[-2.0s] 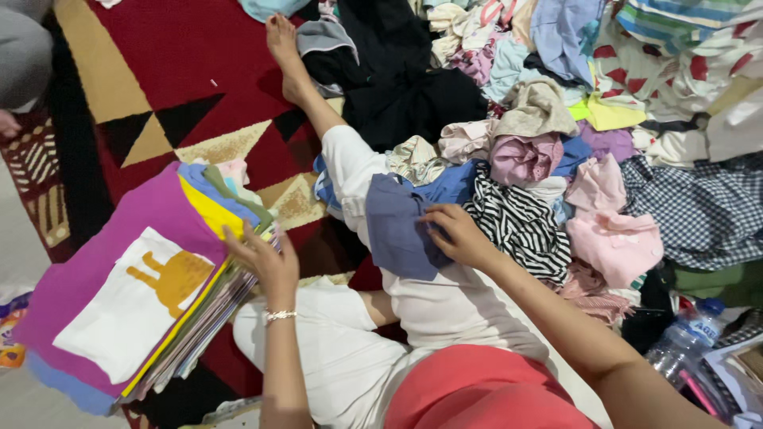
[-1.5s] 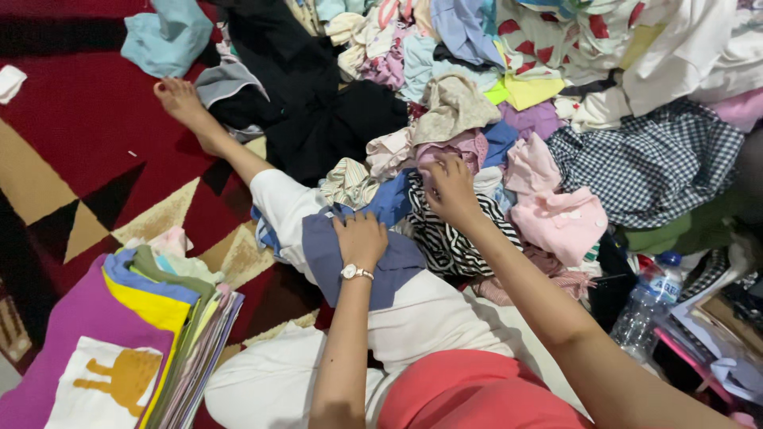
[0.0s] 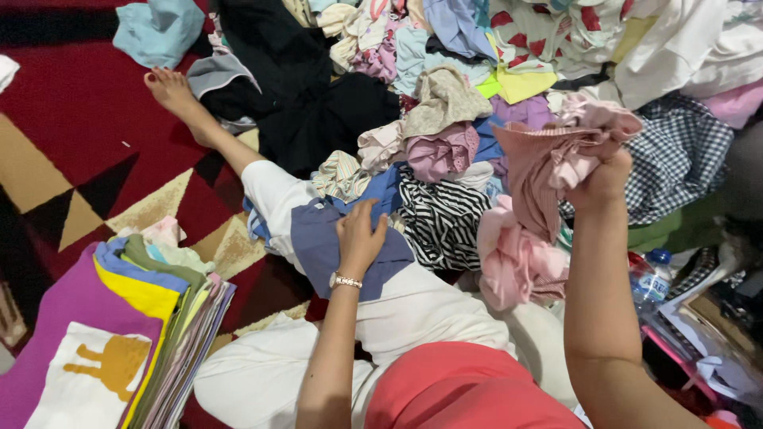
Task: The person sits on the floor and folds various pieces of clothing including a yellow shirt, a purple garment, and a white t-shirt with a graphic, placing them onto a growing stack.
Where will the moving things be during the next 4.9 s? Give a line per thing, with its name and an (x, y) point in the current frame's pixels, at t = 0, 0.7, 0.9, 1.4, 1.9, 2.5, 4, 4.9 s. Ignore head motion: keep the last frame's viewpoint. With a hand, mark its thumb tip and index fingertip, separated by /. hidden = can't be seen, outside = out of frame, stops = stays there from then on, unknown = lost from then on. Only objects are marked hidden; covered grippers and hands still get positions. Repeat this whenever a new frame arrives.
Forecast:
small pale pink shorts: (593, 133) (452, 176) (421, 201) (384, 229) (402, 262) (372, 269) outside outside
dusty pink striped garment: (536, 167) (440, 229) (472, 228) stops
left hand: (384, 217)/(377, 203) (421, 219)/(393, 182) (405, 214)/(395, 202) (392, 234)/(387, 215) (405, 287)/(388, 259) (349, 255)/(341, 265) outside outside
right hand: (588, 143)/(581, 116) (472, 156)/(454, 121) (440, 170)/(413, 152) (443, 204)/(415, 165) (413, 283)/(406, 271) (400, 246)/(397, 239) (288, 366)/(281, 359) outside

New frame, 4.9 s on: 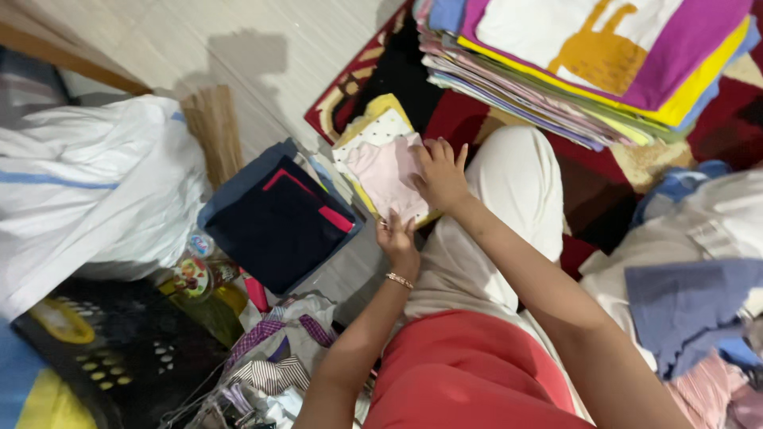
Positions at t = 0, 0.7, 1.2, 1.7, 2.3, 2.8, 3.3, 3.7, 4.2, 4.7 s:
small pale pink shorts: (389, 176) (425, 152) (420, 186) hidden hidden (404, 174) stops
beige speckled shirt: outside outside outside outside outside outside outside outside (667, 366) (637, 358)
left hand: (394, 209)/(392, 214) (440, 164)/(434, 135) (426, 170)/(413, 138) (534, 178)/(527, 143) (709, 344)/(756, 318) outside outside outside (655, 338)/(669, 324) (701, 329)/(706, 315)
right hand: (415, 179)/(415, 150) (523, 232)/(538, 210) (602, 262)/(620, 247) outside outside outside outside outside outside (619, 412)/(596, 402)

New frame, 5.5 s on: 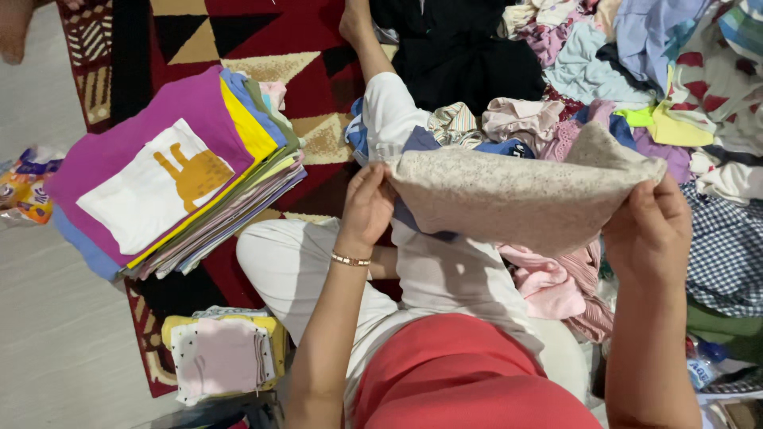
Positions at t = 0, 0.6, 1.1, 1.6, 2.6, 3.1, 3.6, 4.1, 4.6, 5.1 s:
beige speckled shirt: (519, 197) (466, 152) (450, 206) (450, 231) (447, 220) (448, 224) (443, 228) (447, 228) (444, 222) (445, 235)
left hand: (381, 169)/(385, 169) (368, 206)/(350, 178) (364, 230)/(351, 213) (384, 259)/(378, 250) (373, 235)/(358, 238) (375, 235)/(369, 243) (374, 254)/(360, 241) (380, 255)/(374, 240) (410, 278)/(406, 266) (395, 287)/(399, 264)
right hand: (642, 185)/(632, 163) (567, 193)/(573, 191) (540, 210)/(535, 213) (524, 245)/(549, 221) (395, 243)/(395, 235) (412, 273)/(415, 271) (416, 283)/(416, 287) (423, 288)/(422, 291) (402, 270)/(392, 272) (402, 220)/(384, 221)

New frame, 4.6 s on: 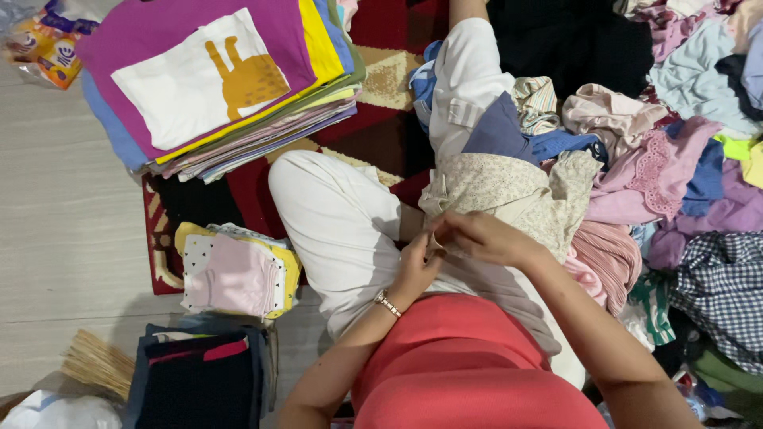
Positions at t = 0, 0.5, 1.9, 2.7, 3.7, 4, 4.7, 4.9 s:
beige speckled shirt: (503, 200) (494, 213) (485, 205) (527, 205) (536, 202) (519, 206) stops
left hand: (444, 247)/(443, 233) (428, 252)/(441, 231) (419, 196)/(427, 201) (499, 147)/(498, 137) (580, 220)/(596, 220) (576, 251)/(596, 252) (595, 262)/(601, 263) (604, 267)/(618, 266)
right hand: (450, 239)/(437, 237) (448, 185)/(429, 180) (498, 204)/(501, 200) (607, 222)/(606, 219) (580, 236)/(592, 225) (585, 180)/(589, 185) (608, 158)/(600, 155) (579, 154)/(570, 148)

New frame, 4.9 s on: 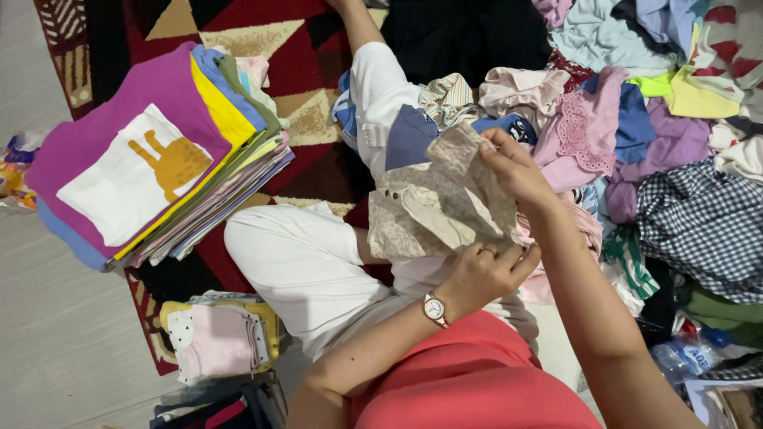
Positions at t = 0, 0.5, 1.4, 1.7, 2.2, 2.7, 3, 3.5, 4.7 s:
left hand: (520, 250)/(535, 245) (517, 244)/(525, 237) (396, 220)/(397, 224) (396, 223)/(393, 231) (411, 196)/(405, 194) (409, 220)/(405, 220) (414, 216)/(407, 213) (407, 193)/(388, 173) (381, 213)/(374, 212)
right hand: (484, 143)/(476, 140) (437, 158)/(433, 153) (485, 251)/(482, 242) (487, 244)/(494, 237) (487, 201)/(502, 195) (499, 216)/(505, 206) (499, 202)/(506, 198) (480, 173)/(495, 165) (477, 190)/(493, 198)

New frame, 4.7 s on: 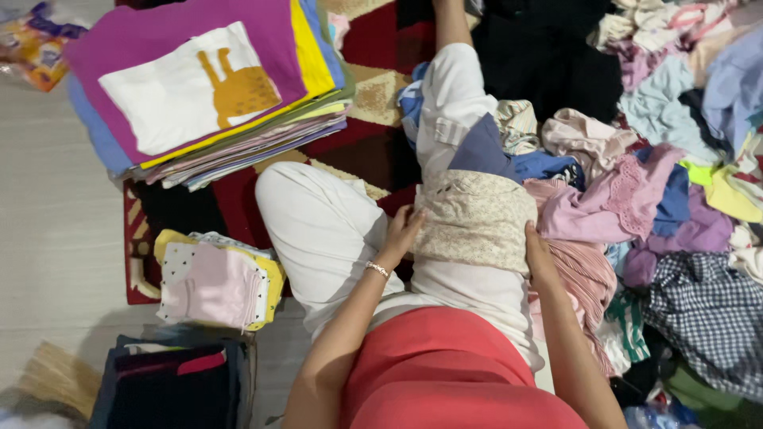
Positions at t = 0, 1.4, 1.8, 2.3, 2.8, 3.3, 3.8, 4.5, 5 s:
beige speckled shirt: (473, 222) (161, 58) (192, 87) (199, 87) stops
left hand: (426, 207)/(411, 204) (86, 86)/(54, 85) (133, 111)/(108, 103) (194, 106)/(157, 76) (203, 109)/(164, 77) (254, 121)/(245, 62) (461, 137)/(483, 118) (522, 181)/(518, 169) (511, 182)/(511, 169)
right hand: (525, 216)/(528, 230) (234, 6)/outside (271, 73)/(265, 38) (218, 105)/(216, 65) (225, 111)/(221, 71) (311, 157)/(299, 133) (473, 209)/(475, 186) (490, 227)/(503, 206) (603, 220)/(651, 201)

